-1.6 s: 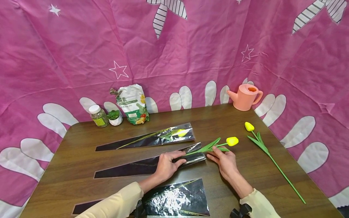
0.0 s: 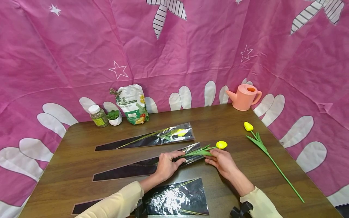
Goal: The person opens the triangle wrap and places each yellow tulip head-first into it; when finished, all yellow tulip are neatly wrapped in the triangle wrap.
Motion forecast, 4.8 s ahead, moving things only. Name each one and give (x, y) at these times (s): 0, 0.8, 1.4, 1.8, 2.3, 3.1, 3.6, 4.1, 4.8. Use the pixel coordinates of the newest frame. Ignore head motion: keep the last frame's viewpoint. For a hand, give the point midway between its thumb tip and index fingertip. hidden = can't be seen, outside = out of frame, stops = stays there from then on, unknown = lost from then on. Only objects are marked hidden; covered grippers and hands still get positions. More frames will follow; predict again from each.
yellow tulip: (189, 154) (189, 155) (188, 156) (182, 157) (173, 159) (167, 161) (163, 161) (160, 162) (157, 162)
right hand: (207, 151) (207, 156) (218, 147) (213, 150) (206, 152) (202, 151) (200, 150) (200, 148) (212, 156)

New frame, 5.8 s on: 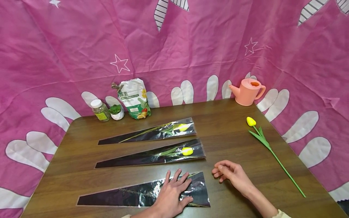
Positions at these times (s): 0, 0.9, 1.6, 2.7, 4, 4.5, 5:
right hand: (214, 168) (208, 174) (206, 173) (207, 170) (207, 169) (205, 167) (204, 169)

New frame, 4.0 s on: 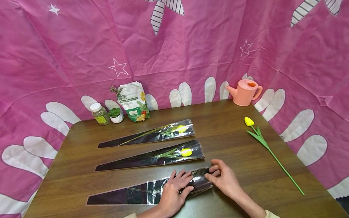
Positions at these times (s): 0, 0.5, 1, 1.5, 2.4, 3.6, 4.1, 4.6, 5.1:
right hand: (207, 169) (205, 168) (203, 169) (207, 165) (205, 171) (265, 135) unknown

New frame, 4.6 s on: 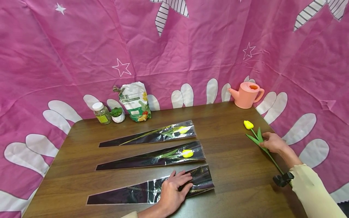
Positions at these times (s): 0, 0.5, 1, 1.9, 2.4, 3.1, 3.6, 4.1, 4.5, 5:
yellow tulip: (269, 154) (268, 154) (264, 155) (245, 148) (240, 152) (230, 159) (220, 167) (212, 173) (210, 175) (207, 176)
right hand: (261, 140) (257, 140) (254, 140) (255, 136) (250, 138) (246, 147) (237, 157) (231, 163) (229, 167) (226, 169)

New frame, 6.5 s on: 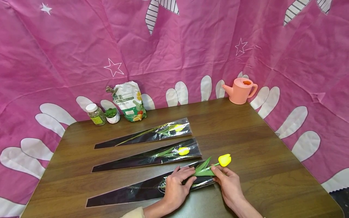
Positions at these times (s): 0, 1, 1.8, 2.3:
yellow tulip: (185, 176) (183, 179) (176, 180) hidden
right hand: (210, 168) (222, 173) (214, 173) unknown

